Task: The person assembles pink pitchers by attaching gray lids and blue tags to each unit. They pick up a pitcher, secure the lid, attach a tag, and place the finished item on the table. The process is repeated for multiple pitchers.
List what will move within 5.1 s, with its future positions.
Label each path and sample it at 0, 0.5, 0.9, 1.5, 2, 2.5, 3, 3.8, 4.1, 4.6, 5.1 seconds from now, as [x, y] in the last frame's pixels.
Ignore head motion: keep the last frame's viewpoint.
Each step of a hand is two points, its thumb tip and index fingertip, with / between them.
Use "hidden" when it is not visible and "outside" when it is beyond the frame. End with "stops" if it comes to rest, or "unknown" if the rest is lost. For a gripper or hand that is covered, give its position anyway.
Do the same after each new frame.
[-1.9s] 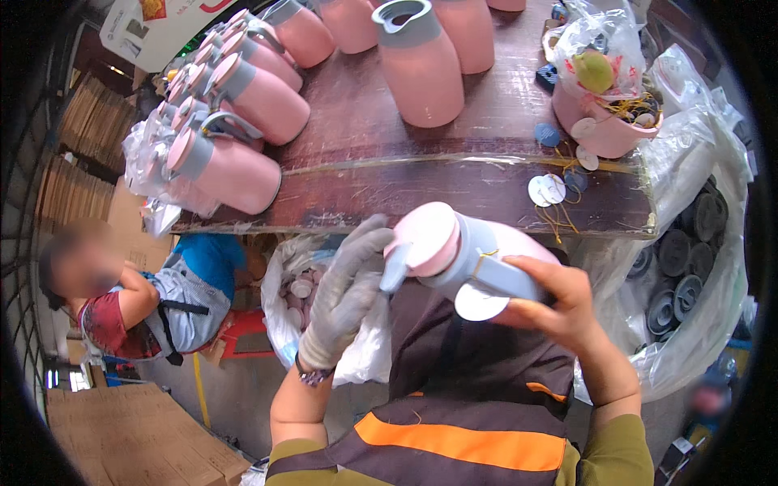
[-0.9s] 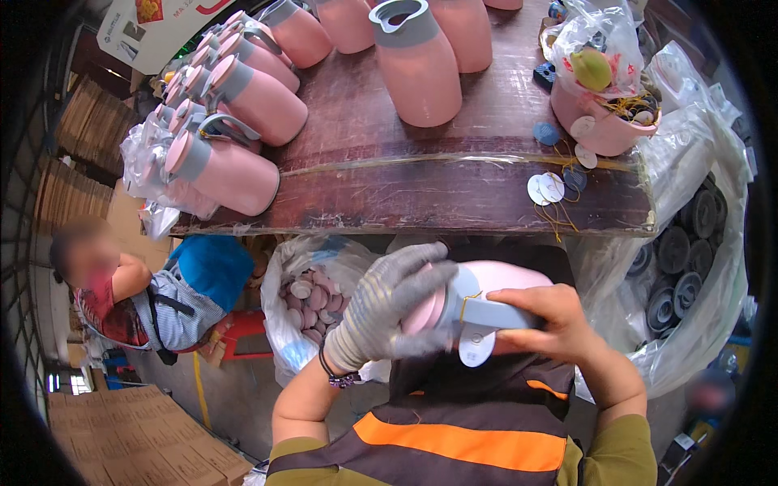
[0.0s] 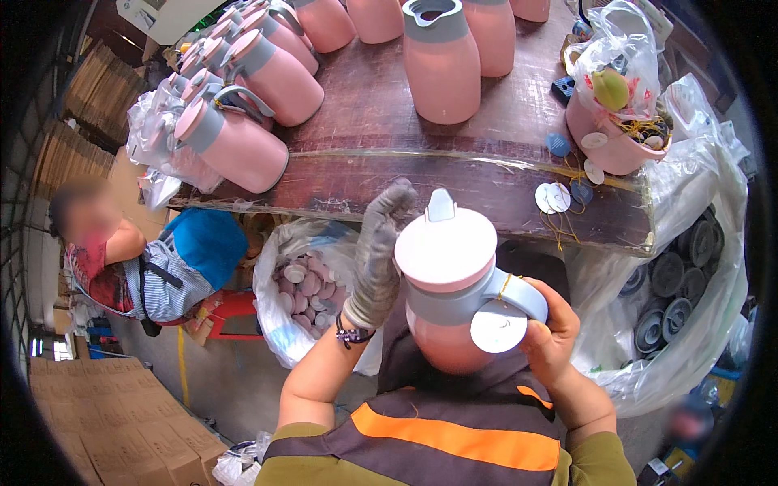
pink pitcher with gray handle: [452, 304] [481, 271] [459, 291] [435, 344] [470, 326] [466, 318] [295, 122] [298, 110] stops
pink lid with gray lever: [445, 247] [463, 215] [509, 259] [451, 337] [513, 304] [510, 278] [257, 63] [248, 71] stops
pink pitcher with gray handle: [441, 63] [441, 63] [441, 63] [441, 63] [441, 63] [441, 63] [441, 63] [501, 266] [513, 234] [494, 203] [474, 239]
round gray base cap: hidden hidden hidden hidden hidden hidden hidden hidden hidden [638, 262] [627, 289]
left hand: [389, 227]/[409, 194] [455, 344]/[450, 320] [479, 333]/[482, 298] [473, 279]/[479, 268] [476, 298]/[480, 277] [492, 334]/[494, 298] [275, 141]/[262, 133] [492, 331]/[493, 295] [525, 273]/[488, 213] [465, 242]/[481, 192] [421, 236]/[395, 190]
right hand: [524, 324]/[521, 281] [472, 339]/[477, 296] [491, 286]/[501, 227] [469, 380]/[451, 368] [525, 336]/[517, 276] [517, 302]/[506, 254] [447, 86]/[446, 46] [545, 351]/[553, 327] [638, 280]/[635, 280] [632, 269]/[626, 270] [635, 304]/[631, 305]

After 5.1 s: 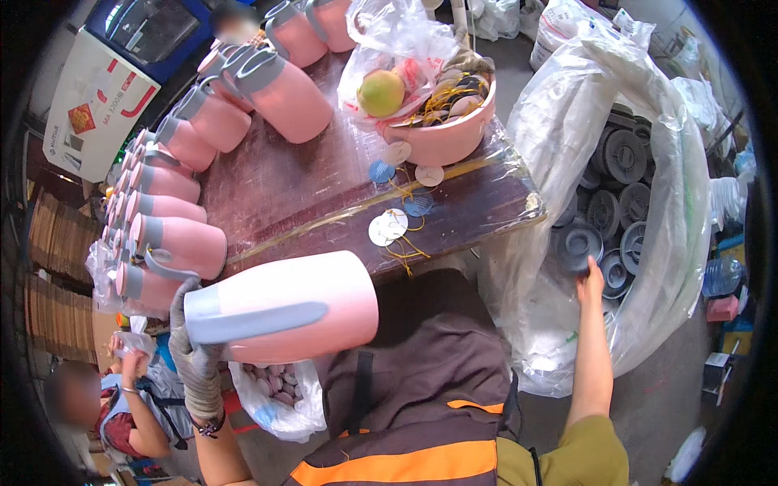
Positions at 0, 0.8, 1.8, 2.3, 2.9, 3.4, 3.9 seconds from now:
pink pitcher with gray handle: [289, 307] [371, 348] [352, 353] [372, 333] [389, 325] [397, 321] [390, 320]
round gray base cap: [576, 247] [408, 348] hidden hidden hidden hidden hidden
round blue tag with string: [382, 171] [382, 171] [382, 171] [382, 171] [390, 160] [375, 286] [353, 324]
left hand: [223, 326]/[217, 296] [302, 344]/[313, 340] [299, 356]/[285, 326] [324, 330]/[320, 297] [353, 332]/[335, 292] [348, 344]/[358, 339] [349, 347]/[353, 333]
right hand: [591, 257]/[589, 260] [414, 404]/[408, 366] [389, 240]/[402, 207] [394, 199]/[403, 182] [396, 162]/[407, 151] [386, 279]/[396, 266] [359, 330]/[361, 314]

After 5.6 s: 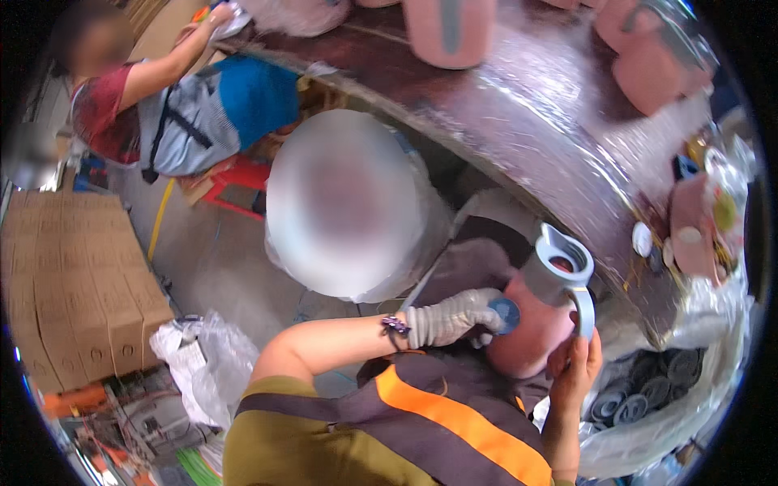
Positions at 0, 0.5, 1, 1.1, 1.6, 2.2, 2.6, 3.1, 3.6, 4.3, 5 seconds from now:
pink pitcher with gray handle: [540, 310] [524, 283] [515, 276] [500, 269] [562, 306] [591, 312] [579, 335] [576, 276] [519, 320] [547, 305] [517, 342]
round blue tag with string: [502, 316] [543, 284] [554, 298] [556, 302] [569, 322] [574, 327] hidden hidden hidden hidden hidden
pink lid with gray lever: hidden hidden hidden [407, 179] [559, 281] [655, 309] [656, 355] [665, 248] [597, 346] [612, 310] [575, 371]
left hand: [503, 311]/[504, 305] [377, 221]/[368, 201] [386, 213]/[379, 182] [430, 232]/[427, 171] [512, 310]/[549, 244] [534, 278]/[538, 216] [525, 326]/[571, 266] [538, 292]/[540, 280] [545, 273]/[551, 248] [551, 340]/[565, 317] [527, 318]/[531, 305]
right hand: [579, 333]/[570, 313] [568, 304]/[557, 289] [519, 334]/[530, 318] [497, 336]/[514, 310] [541, 360]/[564, 333] [522, 348]/[558, 325] [566, 357]/[588, 323] [574, 346]/[610, 318] [550, 352]/[564, 339] [595, 321]/[610, 284] [545, 425]/[555, 370]

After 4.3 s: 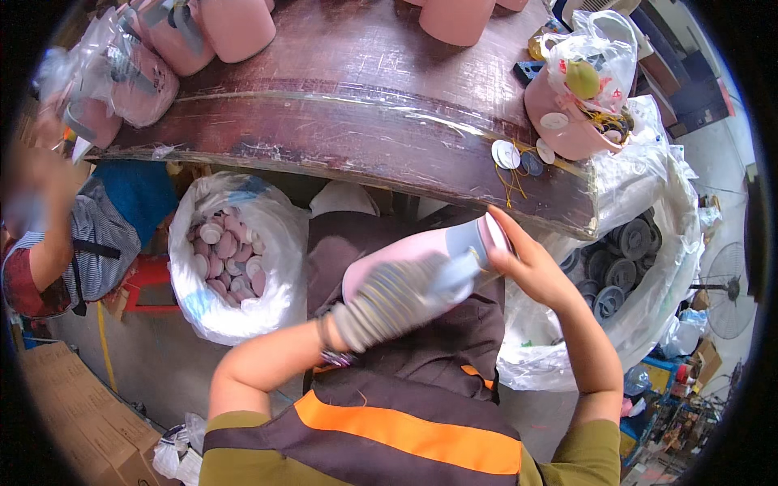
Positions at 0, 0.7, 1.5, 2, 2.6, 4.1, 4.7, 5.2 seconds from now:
pink pitcher with gray handle: [419, 265] [399, 313] [194, 78] [170, 73] stops
pink lid with gray lever: [495, 237] [477, 311] outside [132, 35] stops
green-red fruit: [581, 80] [581, 80] [581, 80] [579, 77] [590, 124] [632, 152] [578, 80] [578, 80]
left hand: [450, 295]/[452, 268] [406, 286]/[408, 272] [153, 117]/[140, 103] [174, 78]/[164, 84] [256, 127]/[251, 118] [252, 129]/[246, 121] [259, 131]/[254, 122] [258, 129]/[253, 121]
right hand: [490, 255]/[494, 215] [486, 377]/[455, 321] [496, 235]/[495, 200] [588, 99]/[601, 87] [585, 160]/[605, 99] [634, 183]/[636, 105] [497, 25]/outside [471, 17]/[490, 12]

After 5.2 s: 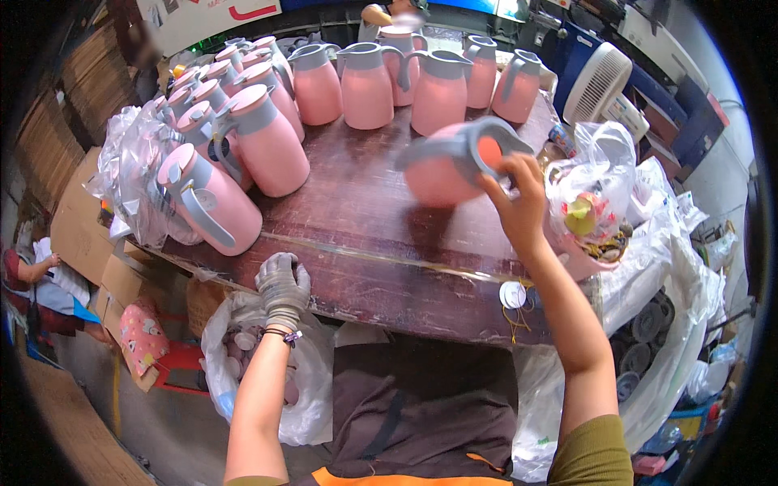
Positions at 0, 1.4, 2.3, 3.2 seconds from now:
pink pitcher with gray handle: [459, 162] [441, 406] [428, 394] [432, 395]
round gray base cap: hidden [564, 395] [508, 379] [499, 406]
left hand: [299, 268]/[294, 260] [411, 354]/[416, 350] [363, 379]/[375, 369] [364, 374]/[364, 349]
right hand: [484, 179]/[501, 171] [582, 402]/[588, 395] [513, 414]/[518, 399] [495, 414]/[496, 383]

